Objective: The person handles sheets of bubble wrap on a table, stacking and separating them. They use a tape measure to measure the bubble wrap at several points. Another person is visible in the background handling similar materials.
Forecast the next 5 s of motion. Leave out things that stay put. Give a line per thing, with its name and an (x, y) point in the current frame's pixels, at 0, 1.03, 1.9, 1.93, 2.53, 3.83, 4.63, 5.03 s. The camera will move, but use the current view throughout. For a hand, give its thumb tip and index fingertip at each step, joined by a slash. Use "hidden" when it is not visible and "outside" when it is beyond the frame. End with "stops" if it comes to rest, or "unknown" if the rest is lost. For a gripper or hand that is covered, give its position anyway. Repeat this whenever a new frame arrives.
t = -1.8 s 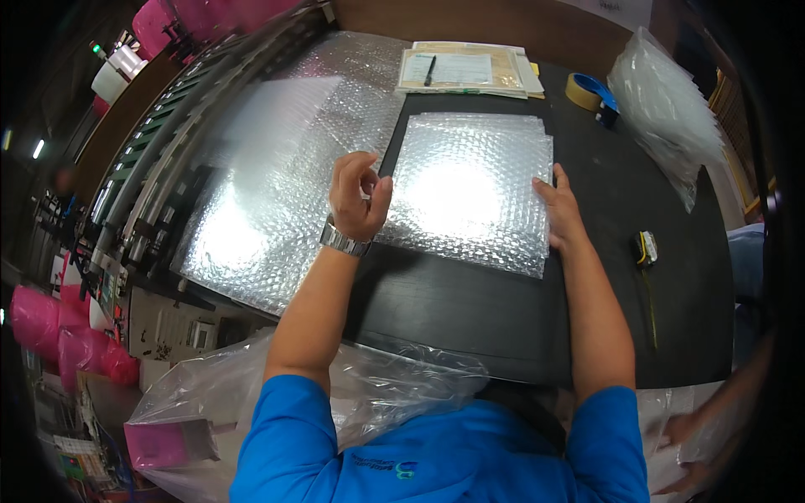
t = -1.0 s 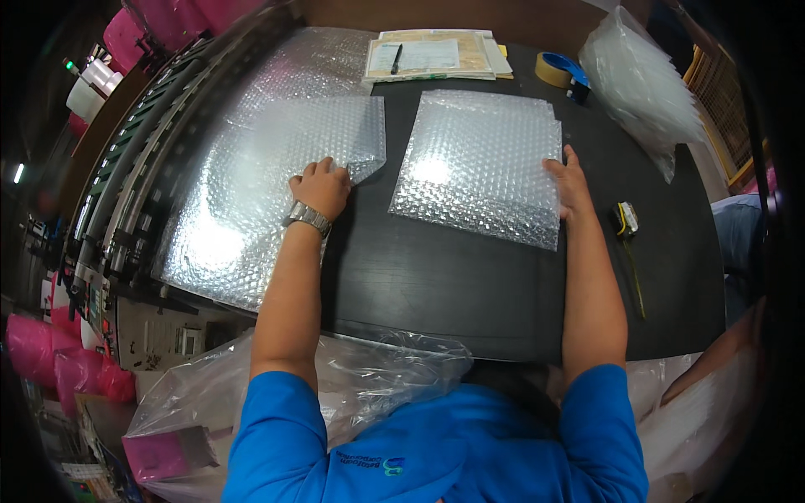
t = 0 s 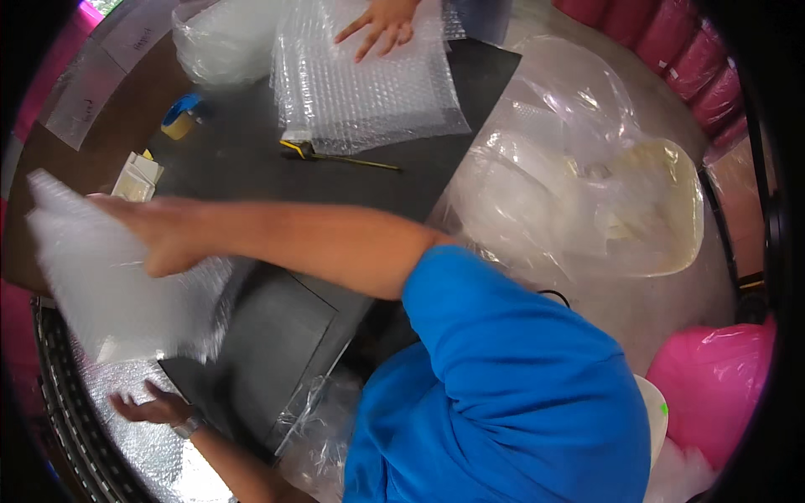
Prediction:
stack of bubble wrap sheets: (126, 277) (155, 329) (156, 305) (161, 303) (145, 294) (102, 305) (97, 345) (94, 371)
left hand: (145, 381)/(119, 393) (156, 375)/(132, 366) (180, 377)/(159, 356) (183, 375)/(164, 355) (168, 362)/(150, 349) (149, 368)/(129, 381) (126, 391)/(127, 378) (124, 413)/(122, 382)
right hand: (157, 269)/(104, 207) (135, 298)/(116, 298) (213, 280)/(187, 208) (216, 287)/(186, 222) (204, 292)/(191, 247) (210, 263)/(204, 215) (223, 268)/(212, 236) (201, 238)/(195, 246)

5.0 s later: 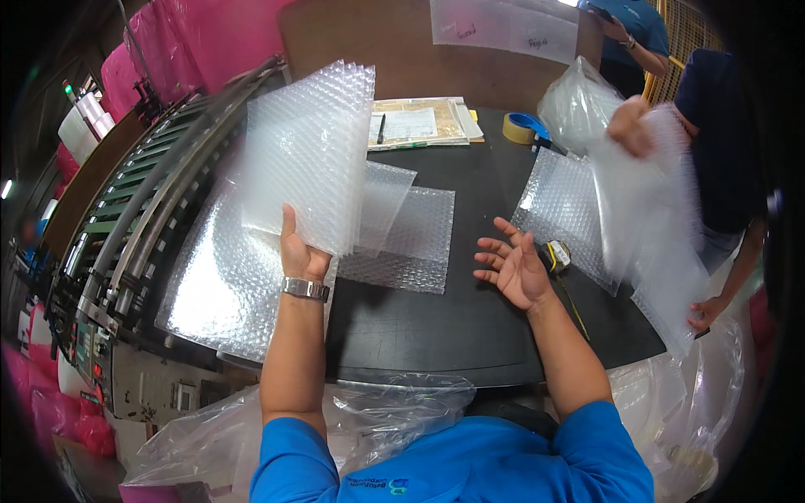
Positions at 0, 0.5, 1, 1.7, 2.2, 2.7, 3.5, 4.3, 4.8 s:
stack of bubble wrap sheets: (308, 157) (348, 152) (514, 225) (727, 404) (650, 417) hidden hidden hidden hidden
left hand: (285, 205)/(312, 192) (313, 202)/(338, 192) (457, 308)/(457, 268) (439, 287)/(445, 268) (438, 284)/(444, 265) (461, 303)/(466, 290) (467, 320)/(466, 314) stops
right hand: (528, 234)/(495, 223) (516, 262)/(483, 231) (566, 315)/(571, 278) (704, 456)/(707, 441) (638, 444)/(624, 450) (707, 355)/(705, 349) outside (515, 472)/(536, 454) (508, 434)/(504, 431)

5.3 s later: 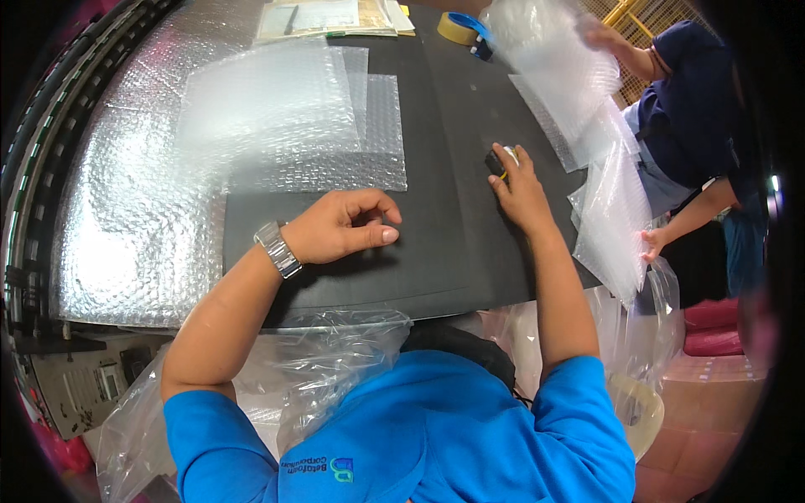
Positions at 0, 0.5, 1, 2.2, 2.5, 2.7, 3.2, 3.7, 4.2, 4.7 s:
stack of bubble wrap sheets: (292, 116) (292, 116) (334, 109) (372, 94) (375, 109) (405, 74) (330, 140) (332, 55) (341, 104) (367, 73)
bubble wrap sheet: hidden hidden hidden (97, 111) (185, 105) (234, 113) hidden hidden hidden hidden
yellow and black tape measure: (503, 161) (517, 150) stops
left hand: (391, 236)/(392, 226) (337, 168)/(334, 153) (269, 135)/(252, 110) (238, 127)/(227, 108) (240, 123)/(214, 90) (259, 154)/(236, 126) (244, 117)/(219, 123) (235, 121)/(198, 79) (280, 123)/(248, 90) (307, 164)/(222, 80)
right hand: (492, 178)/(498, 147) (421, 122)/(438, 98) (370, 90)/(381, 89) (445, 106)/(438, 95) (447, 107)/(442, 96) (475, 106)/(454, 98) (395, 129)/(394, 107) (438, 116)/(454, 49) (417, 116)/(431, 73) (457, 76)/outside

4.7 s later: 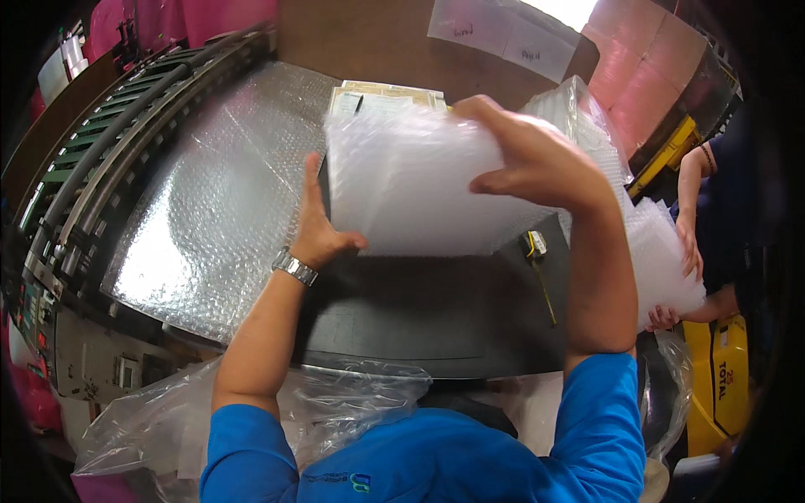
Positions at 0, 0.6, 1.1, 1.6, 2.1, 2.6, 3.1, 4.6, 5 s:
stack of bubble wrap sheets: (421, 182) (408, 192) (423, 178) (423, 183) (427, 189) (405, 144) (395, 146) (435, 188) (442, 192)
left hand: (367, 242)/(308, 159) (380, 222)/(351, 181) (377, 218)/(358, 185) (377, 221)/(355, 186) (378, 227)/(350, 178) (359, 208)/(336, 184) (334, 201)/(317, 179) (371, 216)/(343, 179) (383, 231)/(371, 199)
right hand: (480, 191)/(461, 116) (453, 191)/(424, 117) (585, 100)/(578, 76) (528, 182)/(488, 165) (486, 216)/(484, 187) (456, 203)/(472, 180) (452, 219)/(461, 204) (484, 226)/(489, 206) (489, 226)/(498, 206)

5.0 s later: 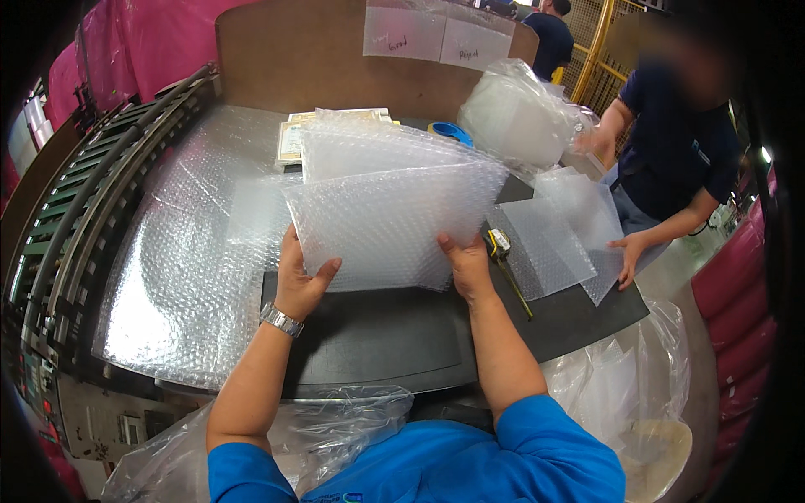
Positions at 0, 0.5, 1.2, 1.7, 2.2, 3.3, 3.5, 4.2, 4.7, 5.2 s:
stack of bubble wrap sheets: (387, 211) (386, 209) (370, 227) (373, 226) (402, 233) (611, 387) hidden hidden hidden hidden
few bubble wrap sheets: hidden hidden (253, 187) (278, 146) (259, 157) (261, 186) (254, 194) (267, 491) (225, 440) hidden
left hand: (338, 261)/(321, 232) (335, 261)/(321, 237) (262, 230)/(265, 222) (264, 227)/(281, 221) (231, 224)/(246, 215) (225, 221)/(247, 213) (213, 237)/(239, 226) outside (235, 464)/(257, 458) (314, 493)/(313, 487)
right hand: (440, 236)/(448, 213) (438, 239)/(444, 218) (433, 238)/(436, 214) (433, 237)/(437, 213) (459, 248)/(466, 223) (618, 411)/(637, 411) (620, 328)/(635, 313) (408, 346)/(397, 327) (408, 350)/(395, 323) (413, 220)/(424, 200)

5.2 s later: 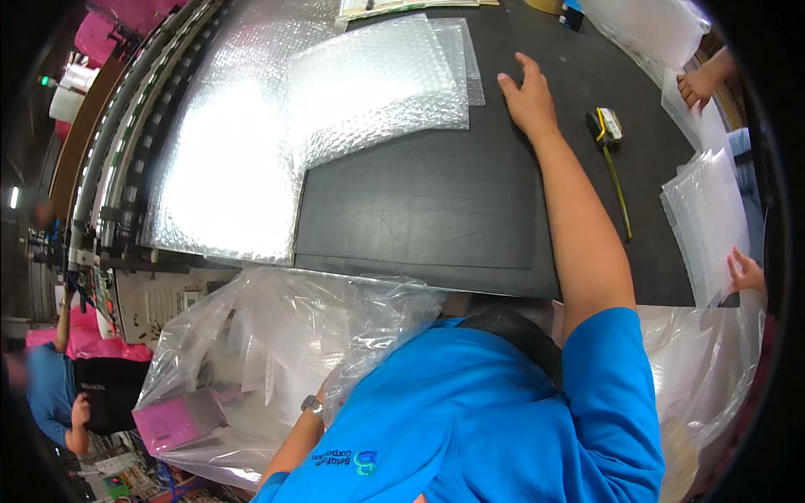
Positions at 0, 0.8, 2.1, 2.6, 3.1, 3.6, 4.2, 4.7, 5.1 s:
stack of bubble wrap sheets: (381, 91) (381, 91) (389, 96) (395, 89) (400, 32) (450, 82) (450, 78) (468, 81) (465, 72)
bubble wrap sheet: hidden hidden (190, 79) (318, 76) hidden hidden hidden hidden hidden
left hand: (353, 372)/(356, 364) (243, 353)/(240, 337) (309, 91)/(302, 77) (358, 121)/(339, 93) (321, 79)/(251, 68) (340, 122)/(317, 54) (377, 125)/(345, 63) (372, 117)/(359, 68) (381, 124)/(359, 73)
right hand: (499, 77)/(514, 57) (498, 86)/(506, 65) (449, 70)/(476, 56) (443, 64)/(471, 56) (462, 35)/outside (493, 51)/outside (484, 57)/outside (590, 59)/outside (572, 109)/(525, 74)

